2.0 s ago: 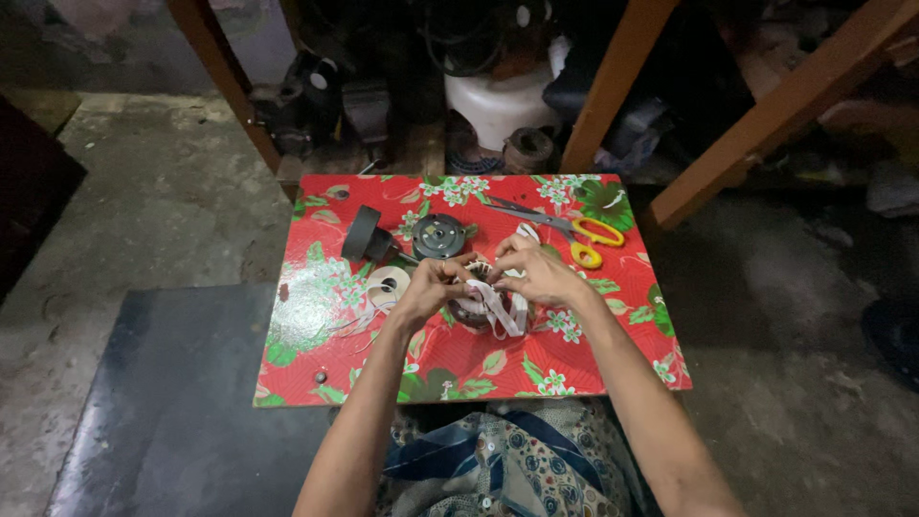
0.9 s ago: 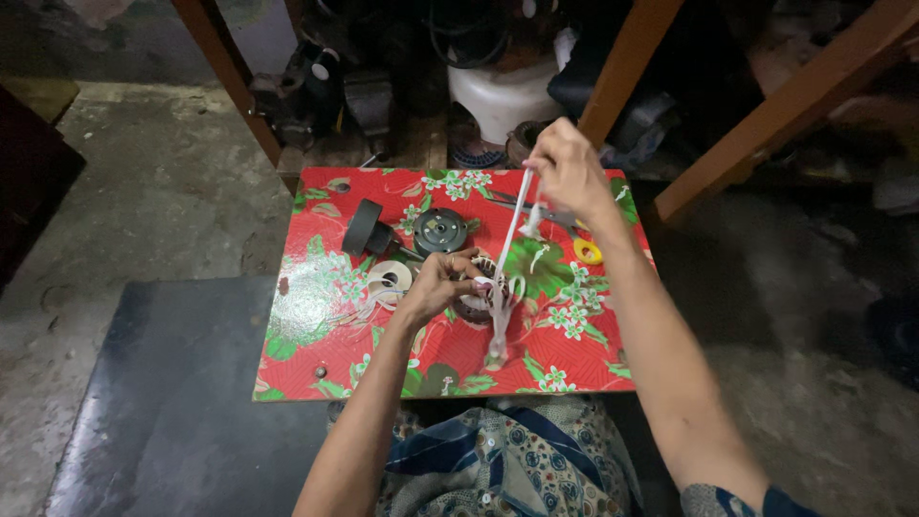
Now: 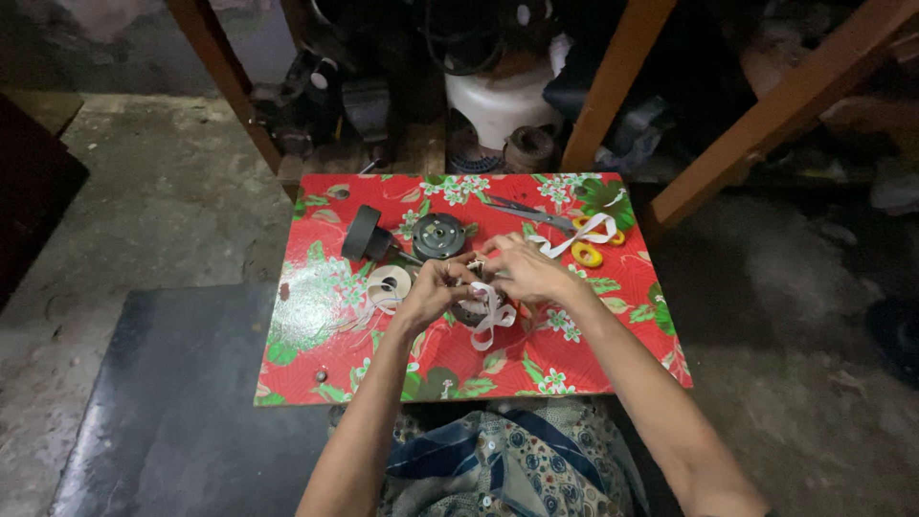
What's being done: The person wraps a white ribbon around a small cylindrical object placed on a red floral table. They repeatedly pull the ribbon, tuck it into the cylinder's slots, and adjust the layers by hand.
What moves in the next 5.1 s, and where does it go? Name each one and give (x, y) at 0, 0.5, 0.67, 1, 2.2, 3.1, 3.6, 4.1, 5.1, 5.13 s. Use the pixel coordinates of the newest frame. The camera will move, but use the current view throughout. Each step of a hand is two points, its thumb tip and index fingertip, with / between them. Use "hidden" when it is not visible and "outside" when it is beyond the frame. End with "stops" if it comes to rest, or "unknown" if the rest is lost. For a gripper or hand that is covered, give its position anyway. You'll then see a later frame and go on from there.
long white ribbon: (490, 309) (492, 294) (501, 245) (537, 223) (523, 259) (499, 293) stops
right hand: (495, 290)/(487, 279) (486, 224)/(492, 223) (515, 179)/(526, 183) (588, 123)/(600, 131) (503, 307)/(503, 279) (491, 344)/(508, 319) (500, 329)/(510, 329) (501, 324)/(511, 333) (493, 326)/(507, 326) (496, 327)/(508, 321)

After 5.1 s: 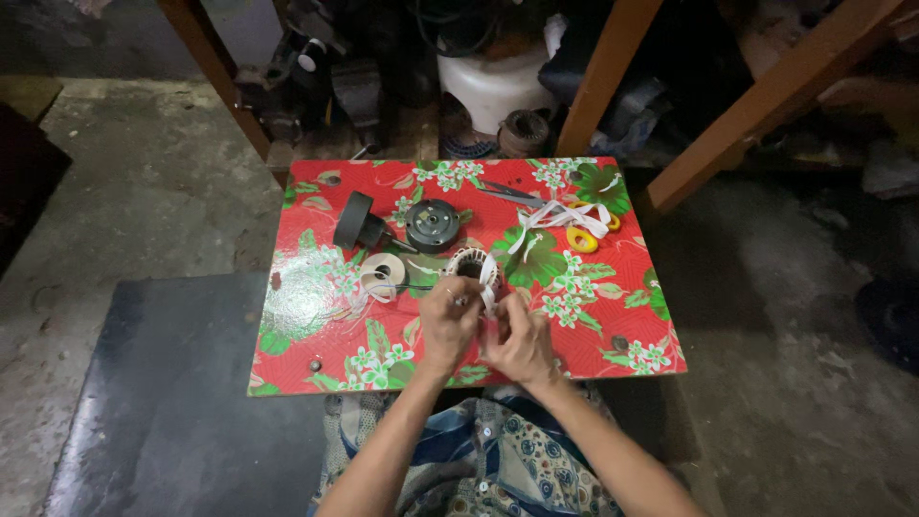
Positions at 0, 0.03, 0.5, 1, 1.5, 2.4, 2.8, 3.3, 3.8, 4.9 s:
long white ribbon: (490, 279) (489, 278) (489, 297) (487, 305) (484, 302) (485, 302) (482, 288) (474, 255) (473, 252) (473, 234)
left hand: (477, 295)/(476, 288) (477, 297)/(476, 290) (479, 306)/(479, 305) (482, 319)/(486, 311) (489, 318)/(487, 318) (498, 339)/(489, 343) (499, 333)/(484, 334) (489, 314)/(482, 310) (485, 312)/(481, 309) (468, 267)/(455, 227)
right hand: (487, 312)/(501, 311) (491, 313)/(502, 307) (479, 278)/(472, 265) (480, 279)/(480, 271) (475, 277)/(479, 265) (473, 262)/(480, 254) (471, 237)/(483, 225) (461, 206)/(475, 195) (457, 206)/(474, 194) (463, 194)/(469, 190)

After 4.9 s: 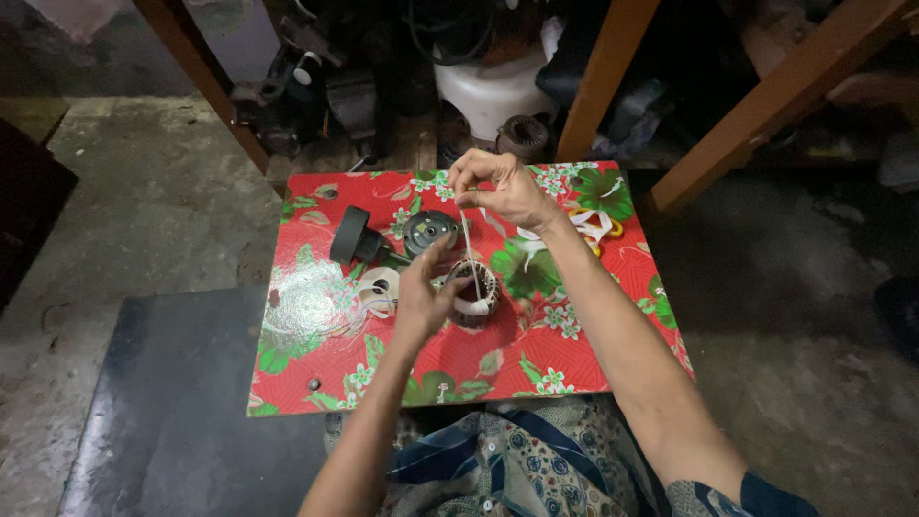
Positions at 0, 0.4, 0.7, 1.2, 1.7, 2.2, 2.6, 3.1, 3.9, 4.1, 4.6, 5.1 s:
long white ribbon: (468, 247) (470, 246) (470, 250) (462, 265) (464, 265) (461, 265) (461, 267) (463, 266) (477, 275) stops
left hand: (465, 279)/(450, 238) (475, 281)/(484, 272) (478, 263)/(474, 265) (461, 251)/(455, 257) (463, 249)/(458, 255) (459, 247)/(455, 251) (456, 247)/(455, 250) (463, 241)/(461, 245) (486, 320)/(473, 293) (486, 323)/(477, 301) (484, 322)/(478, 308) (481, 321)/(477, 311)
right hand: (456, 206)/(463, 202) (464, 204)/(468, 203) (466, 202)/(472, 191) (463, 286)/(475, 276) (472, 285)/(472, 275) (467, 289)/(476, 282) (472, 283)/(472, 278) (461, 288)/(467, 284) (467, 261)/(475, 268) (467, 259)/(481, 271) (470, 253)/(472, 262) (473, 252)/(489, 267)

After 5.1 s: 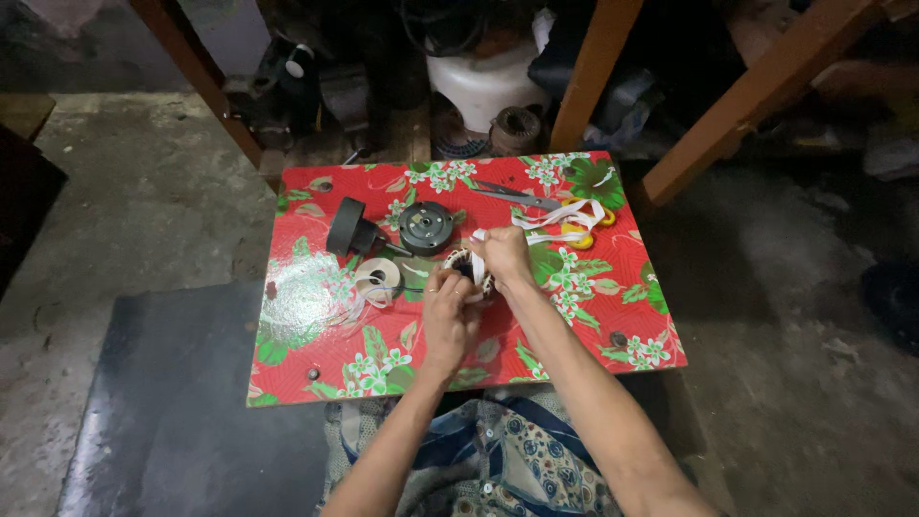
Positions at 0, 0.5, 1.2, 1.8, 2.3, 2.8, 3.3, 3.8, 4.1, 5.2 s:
long white ribbon: (478, 260) (491, 262) (477, 251) (477, 251) (478, 251) (479, 250) (480, 253) (479, 250) (478, 250) (476, 238)
left hand: (479, 305)/(475, 295) (474, 305)/(473, 283) (480, 309)/(478, 287) (466, 299)/(474, 284) (464, 298)/(473, 290) (476, 306)/(475, 292) (454, 295)/(466, 275) (467, 299)/(473, 283) (473, 300)/(473, 290) (479, 245)/(464, 239)
right hand: (470, 239)/(486, 254) (490, 247)/(488, 246) (472, 243)/(480, 246) (475, 234)/(481, 239) (475, 232)/(482, 239) (478, 230)/(483, 238) (478, 231)/(484, 236) (479, 231)/(484, 236) (476, 230)/(484, 236) (471, 230)/(472, 230)

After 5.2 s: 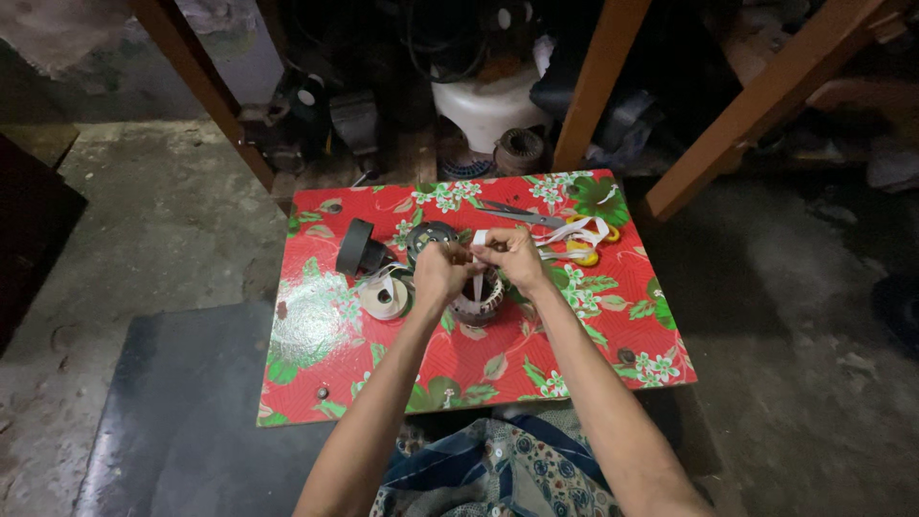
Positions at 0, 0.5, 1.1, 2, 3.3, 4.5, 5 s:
long white ribbon: (478, 258) (474, 256) (511, 258) (534, 277) (532, 314) (525, 305) (527, 304)
left hand: (481, 265)/(466, 260) (476, 259)/(469, 261) (472, 258)/(463, 258) (473, 254)/(459, 259) (475, 255)/(463, 260) (474, 254)/(462, 262) (466, 253)/(459, 257)
right hand: (474, 251)/(475, 251) (472, 239)/(474, 240) (557, 244)/(555, 239) (546, 326)/(544, 321) (555, 339)/(566, 336) (559, 264)/(559, 263) (551, 287)/(557, 269)

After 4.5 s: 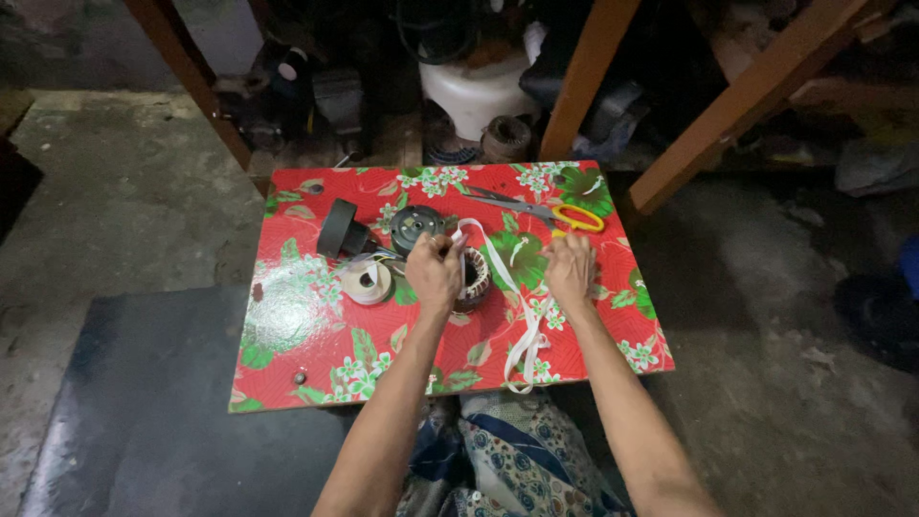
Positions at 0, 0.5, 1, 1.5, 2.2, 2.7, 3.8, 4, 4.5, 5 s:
long white ribbon: (514, 292) (516, 290) (516, 294) (487, 229) (478, 228) (479, 233) (503, 242) (503, 241) (502, 240) (495, 236)
right hand: (546, 251)/(547, 251) (539, 274)/(546, 256) (538, 261)/(542, 263) (492, 252)/(498, 254) (474, 243)/(482, 243) (472, 246)/(482, 247) (492, 309)/(503, 316) (491, 308)/(501, 314) (483, 298)/(491, 304) (478, 299)/(487, 281)

